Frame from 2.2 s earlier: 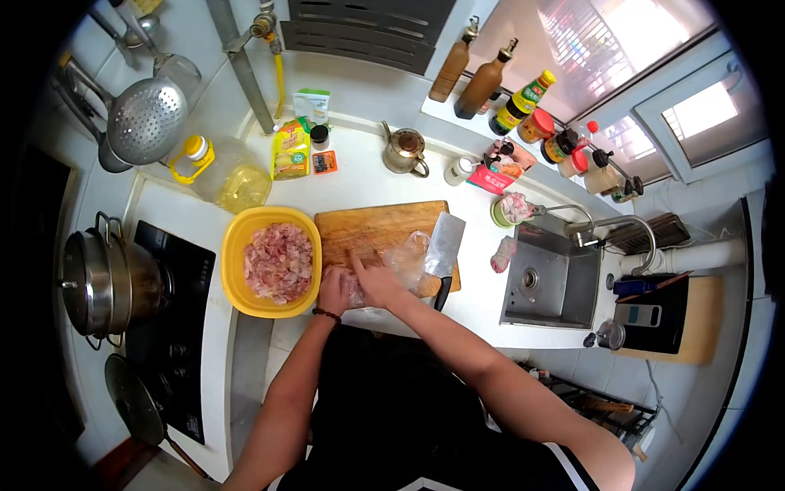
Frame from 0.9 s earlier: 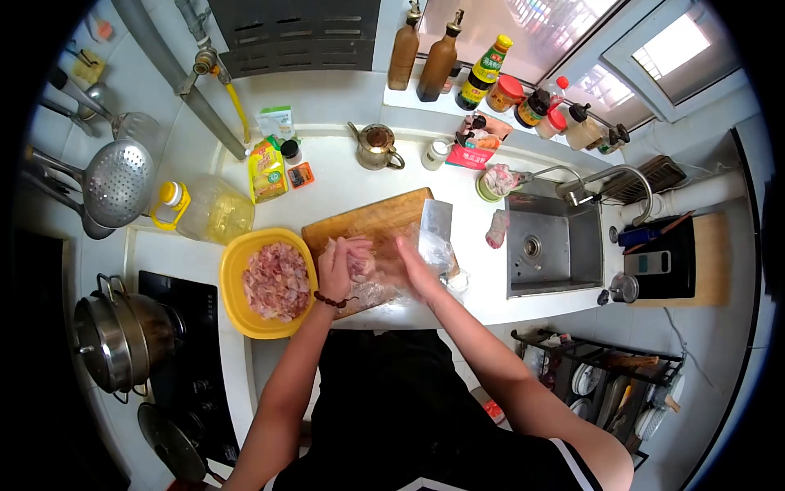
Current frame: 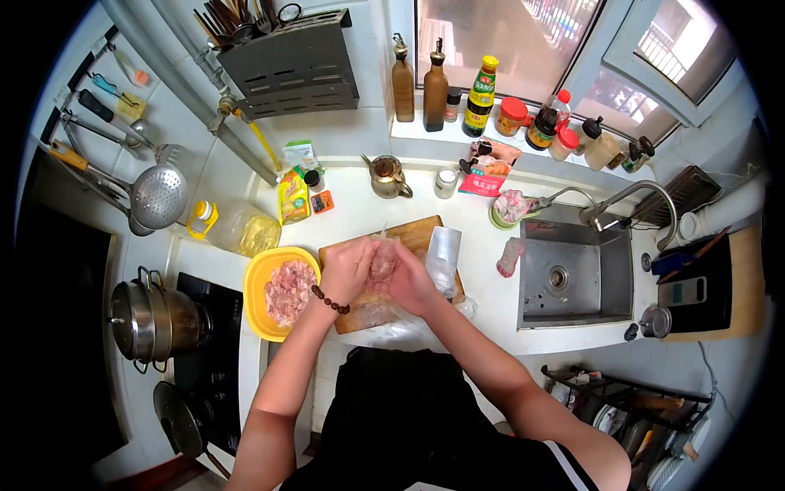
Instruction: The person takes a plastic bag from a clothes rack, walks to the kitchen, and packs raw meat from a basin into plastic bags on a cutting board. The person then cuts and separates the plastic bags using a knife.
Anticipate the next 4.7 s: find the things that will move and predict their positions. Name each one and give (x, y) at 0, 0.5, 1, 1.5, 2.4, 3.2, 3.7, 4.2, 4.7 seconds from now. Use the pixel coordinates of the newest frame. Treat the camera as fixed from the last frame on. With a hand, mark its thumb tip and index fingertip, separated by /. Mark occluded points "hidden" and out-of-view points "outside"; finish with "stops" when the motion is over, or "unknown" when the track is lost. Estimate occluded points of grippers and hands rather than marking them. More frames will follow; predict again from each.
small plastic-wrapped bundle of meat: (381, 263) (422, 283) (442, 291) (560, 282) (601, 263) hidden hidden hidden (613, 261)
left hand: (374, 241)/(373, 252) (416, 282)/(419, 274) (426, 276)/(425, 255) (558, 272)/(561, 272) (618, 257)/(615, 252) (614, 262)/(610, 260) (617, 264)/(612, 263) (618, 267)/(614, 265) (601, 244)/(611, 253)
right hand: (397, 242)/(374, 244) (403, 304)/(405, 260) (438, 281)/(433, 278) (570, 279)/(556, 282) (596, 257)/(594, 253) (596, 257)/(594, 252) (599, 259)/(597, 254) (601, 262)/(598, 256) (630, 256)/(618, 252)

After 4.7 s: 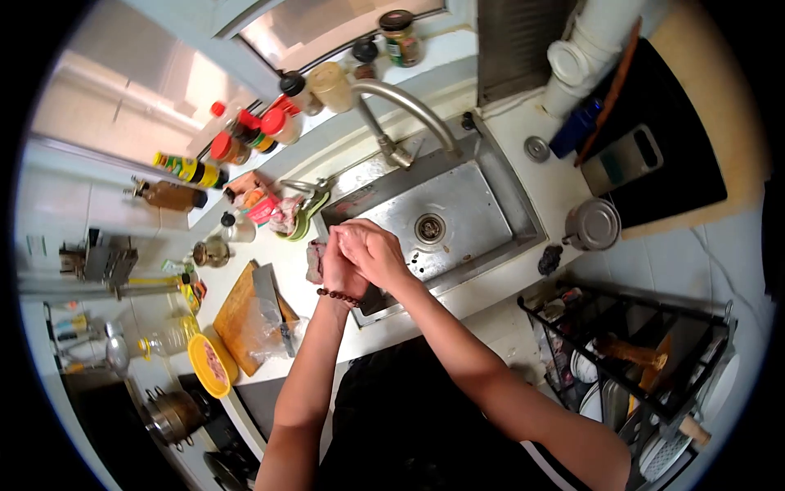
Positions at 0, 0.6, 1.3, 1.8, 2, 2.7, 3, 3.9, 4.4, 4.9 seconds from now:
small plastic-wrapped bundle of meat: (347, 243) (299, 280) (185, 338) (169, 335) (164, 330) (175, 324) (196, 322) (213, 313) (209, 310) (219, 307)
left hand: (329, 228)/(357, 225) (282, 267)/(304, 253) (187, 321)/(190, 319) (177, 325)/(183, 322) (163, 326)/(164, 314) (177, 311)/(185, 312) (195, 310)/(203, 311) (212, 314)/(211, 311) (209, 313)/(208, 311) (221, 313)/(221, 313)
right hand: (352, 229)/(345, 229) (291, 257)/(298, 251) (177, 330)/(182, 328) (159, 331)/(162, 328) (161, 320)/(164, 318) (173, 328)/(172, 322) (196, 319)/(197, 318) (219, 308)/(218, 305) (217, 305)/(219, 308) (229, 309)/(229, 306)

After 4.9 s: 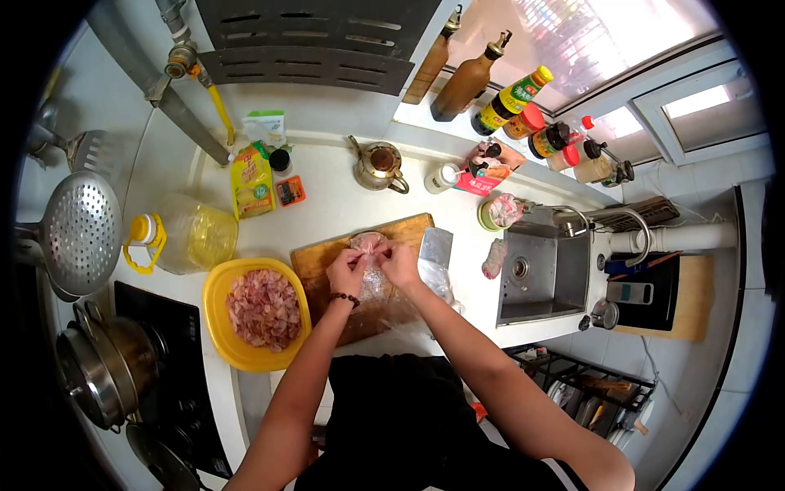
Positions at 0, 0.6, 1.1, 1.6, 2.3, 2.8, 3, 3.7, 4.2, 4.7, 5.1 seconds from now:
clear plastic bag with handles: (395, 302) (413, 308) (422, 315) (417, 314) (394, 270) (379, 280) (372, 278) (380, 283) (381, 293) (375, 282) (370, 284)
left hand: (365, 256)/(358, 254) (396, 301)/(381, 289) (447, 346)/(450, 336) (401, 348)/(393, 337) (369, 331)/(368, 324) (382, 327)/(385, 294) (389, 327)/(380, 292) (388, 267)/(396, 271) (338, 236)/(350, 242) (349, 281)/(344, 277) (390, 336)/(388, 308)
right hand: (380, 255)/(379, 252) (454, 295)/(456, 271) (448, 308)/(447, 305) (487, 297)/(482, 292) (457, 288)/(453, 287) (416, 321)/(422, 308) (413, 319)/(415, 314) (406, 316)/(403, 323) (433, 347)/(438, 344) (443, 330)/(439, 319) (425, 323)/(421, 309)

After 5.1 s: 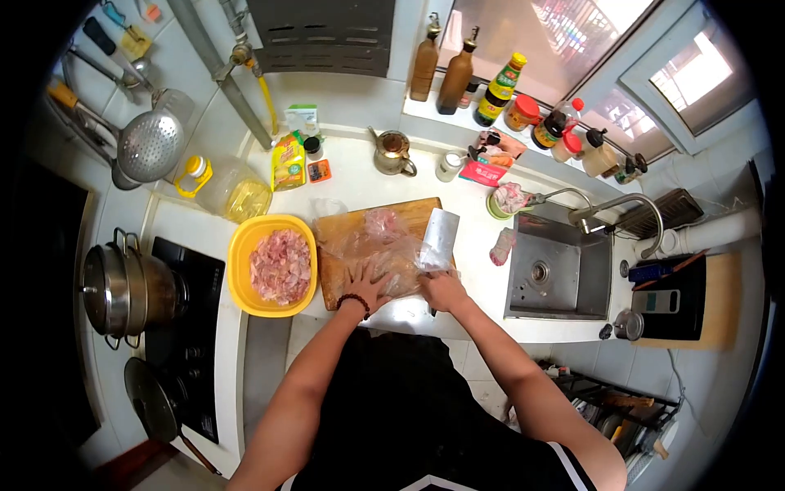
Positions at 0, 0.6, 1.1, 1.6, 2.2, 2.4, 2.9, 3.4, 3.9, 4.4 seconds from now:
handful of raw meat pieces: hidden hidden hidden (286, 267) (261, 273) (260, 270) (274, 267) (266, 261) (270, 265) (261, 264)
left hand: (388, 300)/(389, 273) (275, 275)/(267, 267) (289, 278)/(281, 251) (285, 269)/(284, 258) (262, 251)/(276, 255) (266, 250)/(279, 253) (270, 254)/(275, 242) (253, 244)/(260, 246) (255, 252)/(274, 258) (261, 241)/(277, 242)
right hand: (424, 293)/(422, 281) (335, 300)/(333, 280) (283, 293)/(297, 274) (281, 267)/(296, 266) (259, 279)/(255, 262) (255, 273)/(256, 255) (293, 251)/(275, 249) (283, 247)/(272, 241) (280, 251)/(270, 247) (253, 257)/(255, 254)

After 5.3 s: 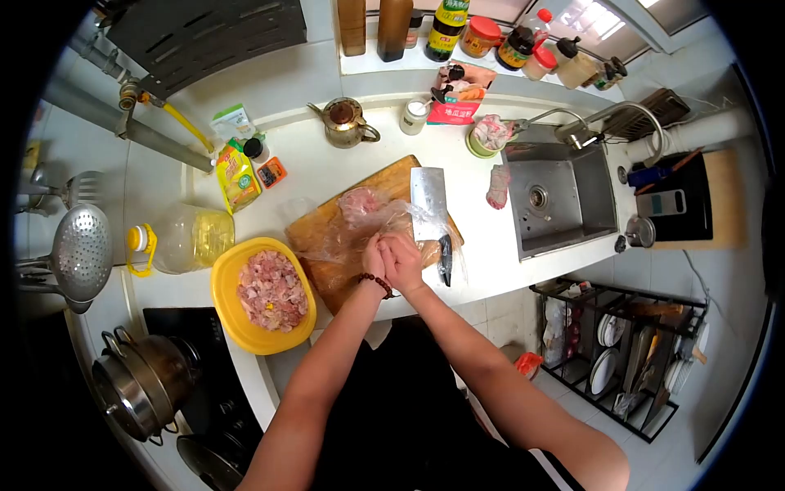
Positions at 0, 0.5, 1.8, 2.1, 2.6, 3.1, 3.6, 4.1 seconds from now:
handful of raw meat pieces: (386, 257) (388, 266) (385, 263) (390, 263) (396, 259) (379, 288) (371, 286) (388, 268)
left hand: (374, 231)/(389, 235) (374, 249)/(376, 245) (282, 309)/(278, 303) (354, 275)/(344, 260) (404, 278)/(397, 248) (392, 289)/(378, 271) (364, 275)/(362, 267) (362, 263)/(362, 263)
right hand: (382, 243)/(382, 240) (393, 260)/(389, 248) (386, 270)/(383, 266) (418, 286)/(425, 294) (434, 250)/(435, 251) (365, 271)/(368, 267) (378, 279)/(375, 272) (409, 241)/(414, 229)

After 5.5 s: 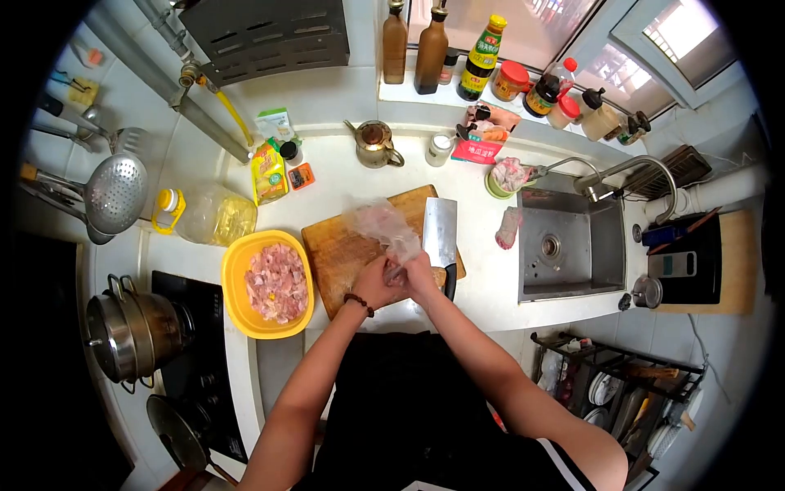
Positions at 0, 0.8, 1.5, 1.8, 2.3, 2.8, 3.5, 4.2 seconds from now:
clear plastic bag with handles: (389, 239) (419, 245) (389, 251) (388, 252) (406, 257) (405, 256) (398, 272) (371, 260)
handful of raw meat pieces: (394, 274) (393, 273) (378, 282) (385, 282) (393, 277) (393, 271) (392, 279) (372, 275)
left hand: (404, 287)/(394, 267) (389, 280)/(383, 267) (361, 270)/(362, 267) (363, 271)/(363, 267) (405, 295)/(408, 281) (394, 271)/(393, 262) (397, 278)/(396, 266) (376, 265)/(380, 259)
right hand: (391, 253)/(394, 250) (404, 249)/(410, 247) (389, 269)/(394, 258) (404, 268)/(396, 270) (421, 277)/(415, 275) (415, 266)/(408, 252) (394, 267)/(398, 259) (376, 249)/(373, 235)

